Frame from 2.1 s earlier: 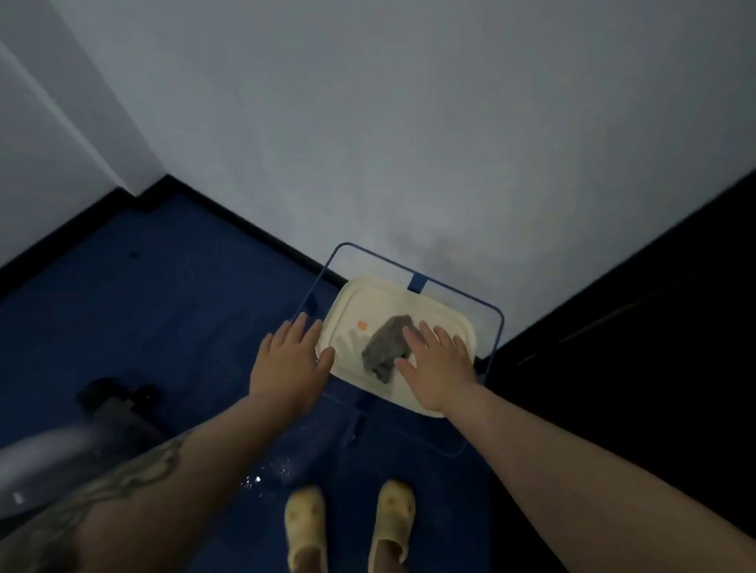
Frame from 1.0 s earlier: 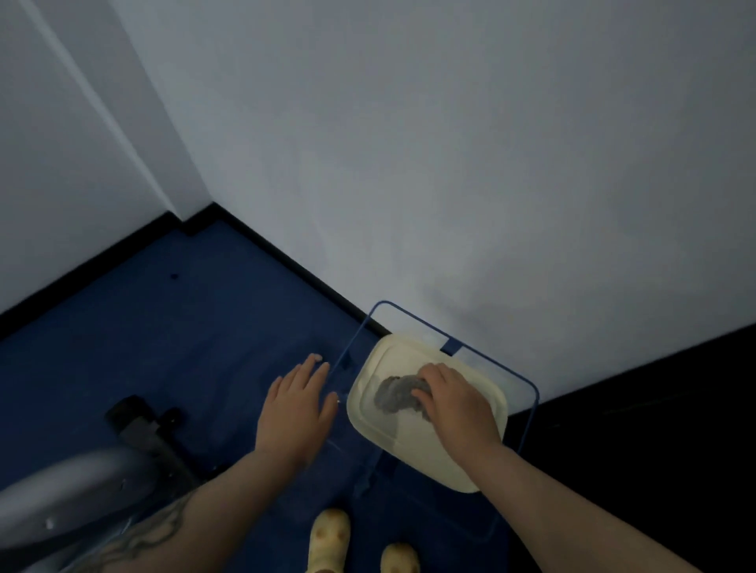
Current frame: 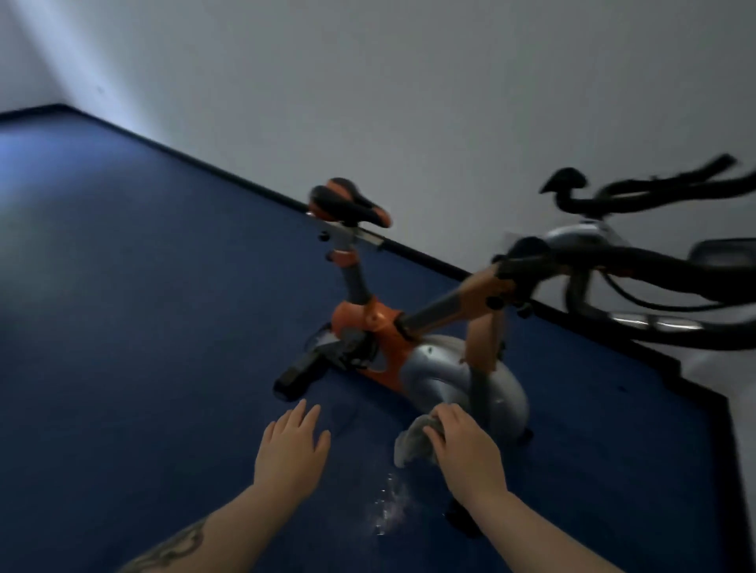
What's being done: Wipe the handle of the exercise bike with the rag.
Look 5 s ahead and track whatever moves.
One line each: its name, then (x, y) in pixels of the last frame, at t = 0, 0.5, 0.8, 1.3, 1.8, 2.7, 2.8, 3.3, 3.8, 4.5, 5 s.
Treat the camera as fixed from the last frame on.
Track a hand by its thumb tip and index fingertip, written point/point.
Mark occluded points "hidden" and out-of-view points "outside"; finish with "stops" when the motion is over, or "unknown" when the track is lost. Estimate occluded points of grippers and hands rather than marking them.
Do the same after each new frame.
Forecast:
gray rag: (417, 437) (237, 343) (223, 283) (216, 212) (236, 183) (339, 156) (352, 153) (396, 170) (443, 184) (491, 192) (533, 148)
left hand: (327, 427)/(316, 397) (165, 345)/(160, 329) (175, 279)/(170, 268) (177, 212)/(176, 206) (218, 179)/(225, 177) (334, 151)/(344, 152) (349, 148)/(359, 150) (403, 167)/(414, 173) (458, 183)/(465, 192) (505, 207)/(507, 218) (574, 164)/(578, 161)
right hand: (427, 422)/(431, 425) (245, 321)/(251, 323) (226, 265)/(231, 266) (221, 199)/(223, 201) (243, 174)/(245, 176) (348, 152)/(347, 155) (359, 150)/(357, 154) (403, 171)/(400, 171) (455, 185)/(452, 187) (496, 194)/(492, 193) (541, 148)/(537, 148)

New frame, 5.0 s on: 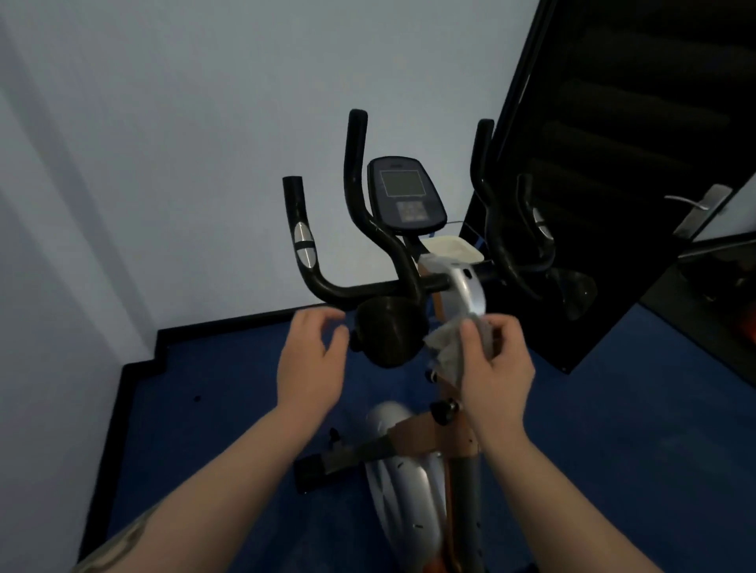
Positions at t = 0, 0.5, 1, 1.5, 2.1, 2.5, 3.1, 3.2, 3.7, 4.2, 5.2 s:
gray rag: (456, 344) (396, 313) (402, 299) (401, 310) (395, 300) (405, 307) (401, 309) (388, 301) (393, 297) (404, 319) (411, 316)
left hand: (342, 325)/(348, 314) (353, 310)/(365, 302) (352, 310)/(369, 294) (364, 300)/(379, 288) (363, 302)/(380, 288) (362, 312)/(373, 290) (366, 313)/(376, 287) (365, 312)/(374, 285) (354, 304)/(382, 303) (355, 305)/(380, 298) (357, 309)/(380, 297)
right hand: (468, 322)/(470, 329) (373, 313)/(380, 308) (370, 325)/(367, 316) (395, 362)/(390, 351) (397, 303)/(395, 299) (405, 306)/(406, 306) (409, 311)/(406, 309) (396, 298)/(394, 294) (380, 313)/(374, 307) (407, 344)/(402, 338) (404, 340)/(404, 313)

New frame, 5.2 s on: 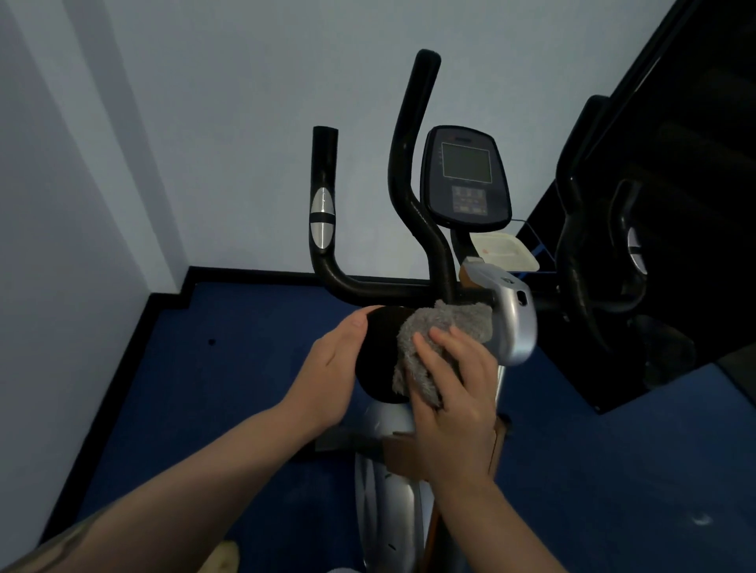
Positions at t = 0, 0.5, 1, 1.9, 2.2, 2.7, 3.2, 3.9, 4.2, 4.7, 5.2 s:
gray rag: (432, 340) (423, 368) (401, 359) (477, 177) (430, 75) (429, 73) (426, 86) (411, 156) (424, 170) (410, 173) (434, 215)
left hand: (365, 316)/(399, 306) (365, 316)/(399, 308) (367, 319)/(401, 310) (404, 107)/(417, 74) (411, 79)/(418, 46) (407, 68)/(420, 49) (397, 89)/(410, 74) (395, 119)/(407, 107) (405, 163)/(415, 143) (395, 169)/(398, 150) (420, 201)/(431, 178)
right hand: (417, 368)/(424, 335) (394, 373)/(409, 351) (380, 349)/(391, 333) (491, 142)/(487, 134) (440, 51)/(445, 33) (428, 69)/(439, 50) (427, 84)/(438, 72) (411, 168)/(400, 140) (408, 186)/(403, 167) (390, 186)/(400, 157) (418, 218)/(423, 193)

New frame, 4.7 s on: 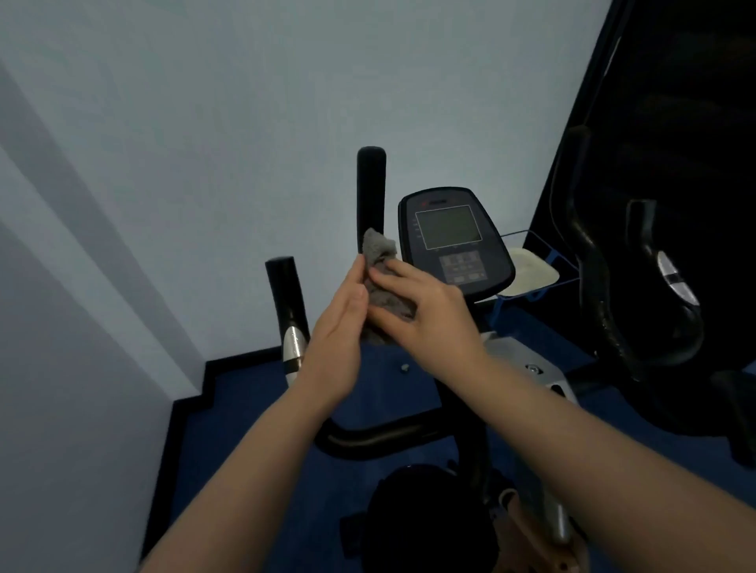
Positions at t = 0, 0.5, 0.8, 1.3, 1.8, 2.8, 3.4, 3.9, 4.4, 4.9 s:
gray rag: (384, 284) (425, 324) (451, 370) (474, 422) (351, 227) (367, 295) (426, 335) (462, 400) (492, 457) (504, 377)
left hand: (365, 289)/(365, 258) (402, 326)/(410, 283) (399, 326)/(419, 301) (367, 296)/(392, 275) (334, 283)/(343, 264) (405, 343)/(397, 316) (386, 321)/(397, 294) (416, 355)/(429, 314) (456, 395)/(473, 350) (453, 382)/(473, 343)
right hand: (365, 307)/(368, 268) (407, 334)/(406, 299) (442, 376)/(450, 338) (467, 408)/(464, 379) (362, 212)/(334, 190) (380, 319)/(370, 309) (439, 365)/(422, 344) (457, 424)/(446, 398) (478, 475)/(470, 454) (487, 380)/(500, 361)

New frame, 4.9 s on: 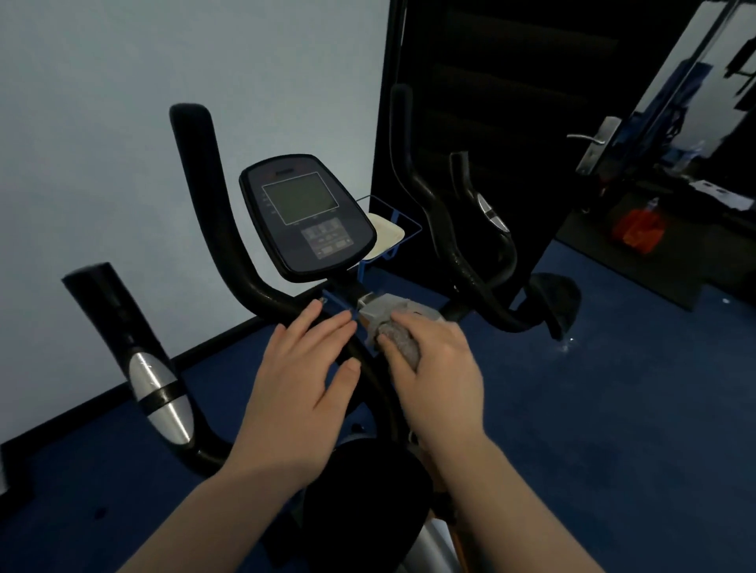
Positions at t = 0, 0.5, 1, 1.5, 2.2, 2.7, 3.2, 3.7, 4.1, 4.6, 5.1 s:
gray rag: (396, 332) (392, 355) (389, 359) (365, 345) (322, 372) (270, 404) (206, 454) (122, 419) (99, 361) (77, 274) hidden
left hand: (355, 353)/(362, 308) (354, 356)/(361, 311) (359, 350)/(361, 310) (322, 328)/(339, 301) (197, 405)/(251, 379) (152, 434)/(205, 398) (107, 405)/(154, 355) (64, 353)/(67, 265) (44, 342)/(47, 255) (0, 305)/(62, 252) (100, 357)/(159, 293)
right hand: (383, 340)/(389, 318) (407, 380)/(387, 355) (383, 351)/(365, 346) (347, 371)/(339, 341) (301, 408)/(301, 372) (249, 439)/(261, 405) (178, 440)/(196, 407) (112, 426)/(139, 361) (71, 368)/(134, 300) (40, 270)/(84, 231) (120, 379)/(160, 331)

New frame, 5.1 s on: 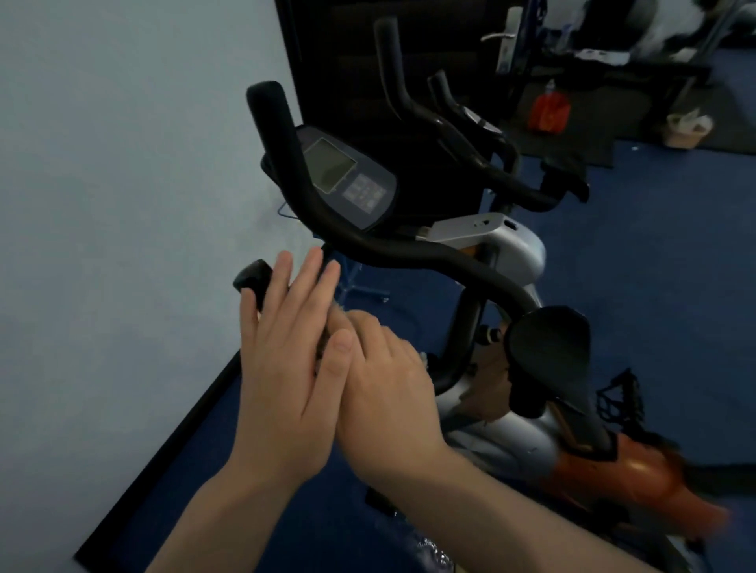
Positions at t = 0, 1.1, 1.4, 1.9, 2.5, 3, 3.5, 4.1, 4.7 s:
gray rag: hidden (457, 358) (458, 337) (333, 243) (248, 288) (273, 291) (332, 317) (427, 350) (461, 313)
left hand: (340, 317)/(337, 257) (381, 324)/(396, 312) (381, 334)/(395, 318) (280, 339)/(238, 288) (313, 361)/(259, 306) (301, 370)/(263, 318) (308, 372)/(289, 312) (381, 378)/(386, 317) (384, 375)/(382, 315)
right hand: (319, 353)/(322, 305) (463, 368)/(408, 352) (471, 341)/(420, 333) (308, 215)/(291, 209) (234, 281)/(208, 265) (276, 274)/(263, 254) (325, 370)/(308, 334) (412, 393)/(430, 347) (470, 306)/(495, 279)

